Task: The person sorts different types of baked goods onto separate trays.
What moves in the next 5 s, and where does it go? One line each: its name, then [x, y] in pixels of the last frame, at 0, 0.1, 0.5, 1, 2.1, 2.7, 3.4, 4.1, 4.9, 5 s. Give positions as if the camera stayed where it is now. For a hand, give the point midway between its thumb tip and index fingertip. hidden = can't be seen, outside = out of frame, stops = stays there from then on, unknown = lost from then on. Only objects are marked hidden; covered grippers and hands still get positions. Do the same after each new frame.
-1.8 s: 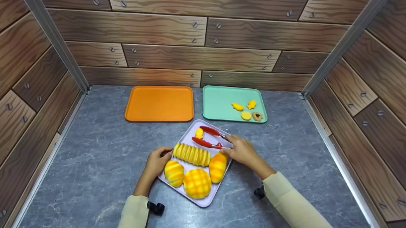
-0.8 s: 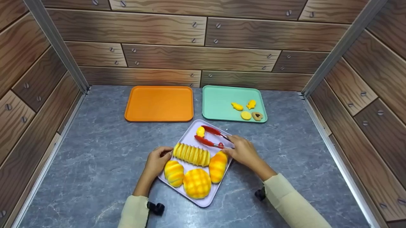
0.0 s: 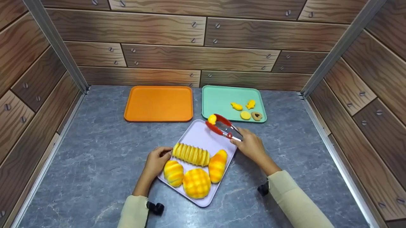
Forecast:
red-tipped metal tongs: [225, 129] [228, 126] [237, 121] [239, 120] [236, 136] [227, 147] [215, 160] [211, 158] stops
yellow fish-shaped cracker: [212, 119] [216, 117] [227, 112] stops
right hand: [239, 136] [241, 135] [249, 131] [250, 132] [250, 145] [241, 156] [231, 165] [226, 162] stops

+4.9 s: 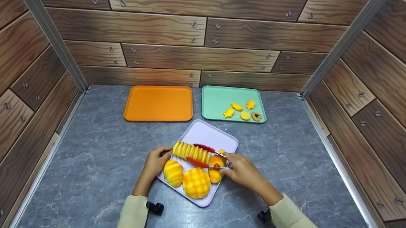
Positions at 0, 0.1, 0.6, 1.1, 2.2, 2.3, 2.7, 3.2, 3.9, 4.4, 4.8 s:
red-tipped metal tongs: [210, 158] [210, 157] [211, 157] [211, 152] [207, 130] [206, 126] [198, 115] [192, 110] [188, 109] stops
long ridged bread loaf: [192, 153] [192, 152] [192, 151] [191, 145] [190, 120] [190, 116] [187, 105] [184, 101] [181, 101] stops
right hand: [226, 163] [227, 162] [228, 161] [227, 157] [221, 137] [220, 134] [213, 124] [204, 119] stops

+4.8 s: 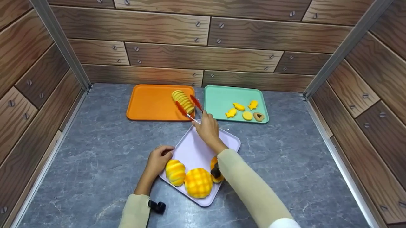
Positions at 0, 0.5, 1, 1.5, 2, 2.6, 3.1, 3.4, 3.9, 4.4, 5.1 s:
red-tipped metal tongs: [191, 110] [194, 121] [205, 135] [228, 147] [240, 158] [243, 168] [240, 159] [242, 156] [243, 156] [242, 156] [239, 156]
orange-yellow croissant: [216, 170] [216, 170] [216, 170] [216, 170] [216, 170] [216, 170] [222, 156] [221, 153] [221, 153] [219, 153] [219, 150]
right hand: [204, 119] [208, 130] [221, 144] [241, 156] [253, 166] [254, 172] [252, 165] [254, 162] [255, 160] [254, 161] [253, 162]

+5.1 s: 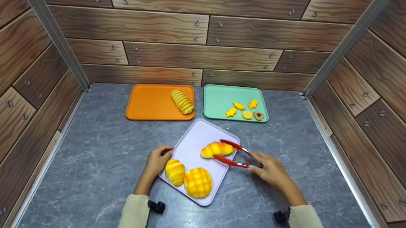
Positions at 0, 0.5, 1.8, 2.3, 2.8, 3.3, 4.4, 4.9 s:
red-tipped metal tongs: [239, 155] [235, 154] [214, 136] [195, 125] [184, 119] [177, 118] [191, 123] [210, 137]
orange-yellow croissant: [217, 149] [212, 148] [195, 127] [177, 118] [168, 112] [163, 113] stops
right hand: [253, 162] [250, 161] [230, 144] [211, 134] [199, 128] [193, 126] [208, 131] [226, 145]

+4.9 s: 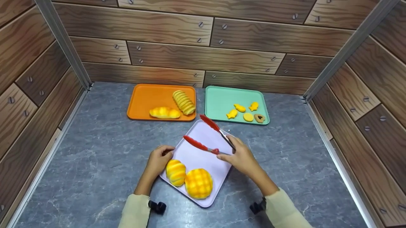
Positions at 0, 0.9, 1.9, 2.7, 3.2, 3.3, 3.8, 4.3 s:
red-tipped metal tongs: [212, 138] [231, 175] [225, 185] [227, 184] [228, 170] [227, 168] [221, 153] [212, 135]
round checkered bun: [199, 184] [199, 184] [199, 184] [201, 180] [205, 161] [205, 158] [201, 142] [195, 124]
right hand: [227, 147] [245, 179] [239, 187] [242, 186] [243, 176] [243, 174] [237, 161] [227, 145]

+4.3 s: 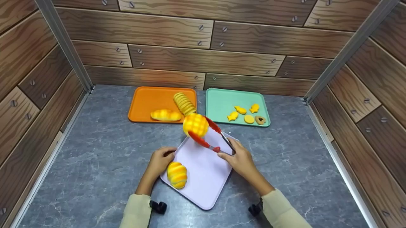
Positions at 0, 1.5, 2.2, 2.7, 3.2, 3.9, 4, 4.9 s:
red-tipped metal tongs: [213, 137] [172, 108] [169, 107] [177, 107] [198, 120] [209, 160] [209, 164] [200, 180]
round checkered bun: [195, 126] [164, 98] [163, 101] stops
right hand: [228, 147] [186, 116] [183, 117] [191, 116] [211, 132] [224, 167] [224, 171] [217, 185]

